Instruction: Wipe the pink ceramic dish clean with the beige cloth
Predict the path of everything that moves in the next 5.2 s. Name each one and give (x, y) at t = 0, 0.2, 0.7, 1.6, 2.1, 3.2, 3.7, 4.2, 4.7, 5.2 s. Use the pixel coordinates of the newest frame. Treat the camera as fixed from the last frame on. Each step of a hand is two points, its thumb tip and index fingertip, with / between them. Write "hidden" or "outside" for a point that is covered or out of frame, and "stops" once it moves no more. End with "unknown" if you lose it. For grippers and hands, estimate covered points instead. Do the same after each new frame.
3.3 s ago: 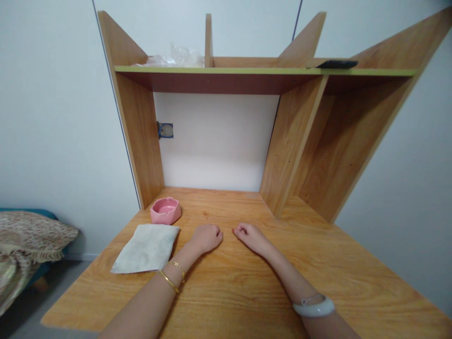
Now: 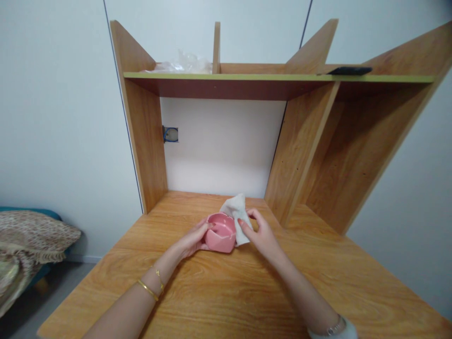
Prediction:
pink ceramic dish: (220, 233) (220, 237) (219, 240) (218, 240) (218, 222) (218, 224) (220, 226) stops
beige cloth: (237, 216) (232, 226) (230, 229) (231, 232) (233, 228) (237, 235) (235, 244) (233, 245) (237, 245) (233, 247)
left hand: (215, 225)/(217, 220) (218, 226)/(218, 220) (218, 226)/(220, 218) (219, 227)/(215, 215) (214, 230)/(221, 213) (202, 219)/(231, 228) (211, 225)/(226, 216) (204, 220)/(228, 225) (214, 233)/(218, 213) (205, 223)/(227, 227)
right hand: (241, 221)/(243, 221) (233, 232)/(237, 233) (231, 234)/(234, 236) (227, 255)/(226, 256) (221, 241)/(221, 228) (230, 241)/(226, 229) (228, 239)/(225, 230) (224, 245)/(224, 241) (231, 236)/(227, 229) (226, 244)/(225, 238)

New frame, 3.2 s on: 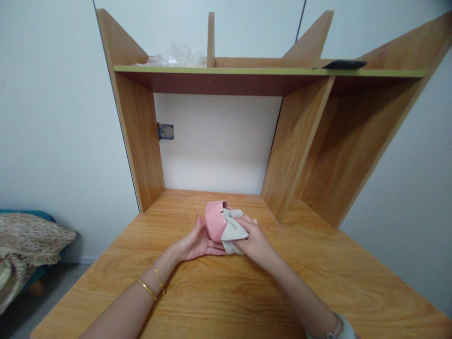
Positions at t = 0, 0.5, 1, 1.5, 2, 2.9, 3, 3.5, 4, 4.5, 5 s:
beige cloth: (234, 231) (232, 240) (230, 241) (234, 241) (230, 243) (226, 234) (229, 233) (234, 236) (231, 236) (231, 235) (237, 233)
left hand: (199, 216)/(228, 224) (208, 222)/(223, 213) (201, 217)/(225, 222) (211, 230)/(215, 210) (202, 220)/(224, 224) (199, 214)/(222, 221) (199, 216)/(225, 224) (210, 226)/(220, 213) (201, 218)/(227, 238) (208, 222)/(223, 217) (211, 226)/(229, 224)
right hand: (227, 237)/(223, 226) (225, 235)/(222, 227) (222, 241)/(221, 237) (228, 233)/(224, 226) (223, 240)/(222, 234) (222, 242)/(221, 235) (224, 238)/(223, 229) (226, 233)/(225, 229) (224, 237)/(223, 230) (222, 235)/(224, 227) (228, 229)/(228, 223)

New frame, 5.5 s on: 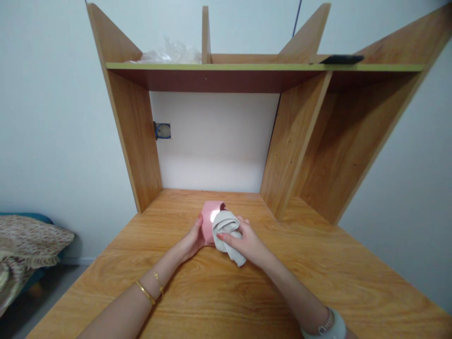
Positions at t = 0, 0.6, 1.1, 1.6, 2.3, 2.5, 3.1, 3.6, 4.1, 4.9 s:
beige cloth: (227, 233) (234, 232) (224, 234) (239, 227) (222, 234) (218, 235) (217, 230) (231, 225) (223, 230) (220, 232)
left hand: (201, 216)/(221, 217) (220, 239)/(222, 221) (204, 219)/(218, 237) (215, 238)/(215, 210) (203, 215)/(224, 222) (203, 216)/(223, 226) (201, 214)/(225, 225) (208, 233)/(227, 235) (203, 217)/(225, 218) (196, 211)/(223, 217)
right hand: (218, 234)/(220, 227) (225, 229)/(225, 225) (219, 241)/(219, 232) (232, 225)/(231, 218) (216, 239)/(218, 227) (213, 242)/(215, 229) (217, 240)/(216, 229) (224, 231)/(224, 221) (218, 239)/(220, 227) (228, 241)/(219, 229)

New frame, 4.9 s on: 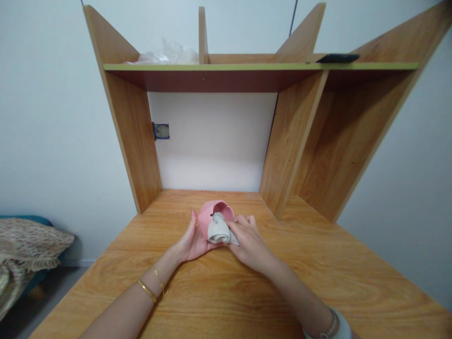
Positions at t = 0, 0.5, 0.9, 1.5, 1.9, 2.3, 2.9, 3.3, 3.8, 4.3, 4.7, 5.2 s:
beige cloth: (220, 231) (219, 229) (214, 234) (225, 227) (231, 226) (222, 228) (218, 230) (224, 230) (227, 230) (216, 239) (213, 233) (226, 229)
left hand: (196, 211)/(223, 216) (201, 214)/(219, 227) (196, 210)/(218, 223) (195, 228)/(221, 233) (201, 232)/(225, 226) (200, 215)/(221, 217) (190, 210)/(216, 216) (203, 241)/(217, 235) (203, 242)/(225, 234) (201, 218)/(222, 222) (199, 211)/(221, 217) (198, 220)/(220, 223)
right hand: (228, 240)/(219, 229) (218, 241)/(217, 225) (224, 241)/(214, 232) (222, 239)/(220, 226) (225, 236)/(225, 228) (220, 241)/(219, 229) (231, 236)/(217, 228) (230, 239)/(223, 235) (223, 244)/(220, 234) (218, 247)/(214, 245) (222, 238)/(214, 235) (228, 238)/(224, 235)

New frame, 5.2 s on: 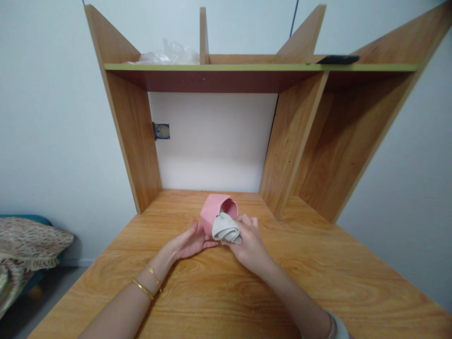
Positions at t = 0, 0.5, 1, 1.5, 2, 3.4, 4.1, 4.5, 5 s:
pink ceramic dish: (218, 214) (213, 218) (213, 219) (217, 219) (211, 220) (212, 222) (216, 220) (214, 223) (215, 228)
beige cloth: (225, 229) (231, 225) (209, 234) (221, 228) (228, 226) (218, 231) (224, 227) (206, 235) (220, 240)
left hand: (198, 220)/(220, 223) (203, 228)/(224, 220) (198, 210)/(223, 220) (203, 218)/(226, 238) (204, 227)/(225, 225) (201, 215)/(221, 220) (199, 220)/(223, 234) (199, 214)/(215, 226) (205, 218)/(219, 232)
right hand: (228, 238)/(223, 235) (219, 233)/(220, 222) (214, 246)/(210, 240) (226, 237)/(224, 237) (219, 240)/(218, 225) (216, 246)/(217, 235) (224, 238)/(224, 234) (208, 250)/(209, 242) (227, 246)/(229, 251)

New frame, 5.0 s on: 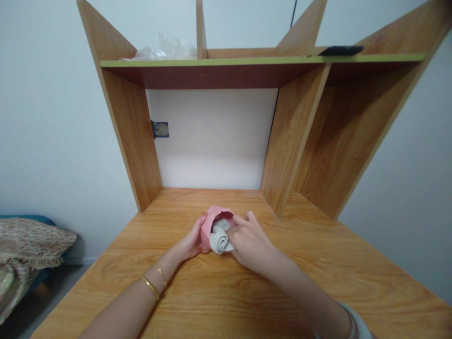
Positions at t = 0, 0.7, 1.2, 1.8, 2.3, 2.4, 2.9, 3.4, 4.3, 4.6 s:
beige cloth: (220, 237) (219, 221) (222, 226) (231, 228) (229, 232) (229, 233) (225, 225) (235, 223) (227, 222) hidden
left hand: (205, 216)/(219, 230) (206, 214)/(224, 227) (207, 214)/(225, 222) (213, 220)/(229, 229) (208, 215)/(228, 229) (208, 215)/(228, 230) (200, 215)/(225, 230) (210, 228)/(220, 211) (202, 215)/(226, 220) (219, 234)/(218, 209)
right hand: (228, 244)/(229, 248) (219, 224)/(217, 228) (224, 229)/(227, 235) (226, 227)/(223, 231) (226, 239)/(229, 245) (226, 243)/(229, 246) (219, 242)/(223, 239) (222, 237)/(222, 227) (219, 245)/(219, 231) unknown

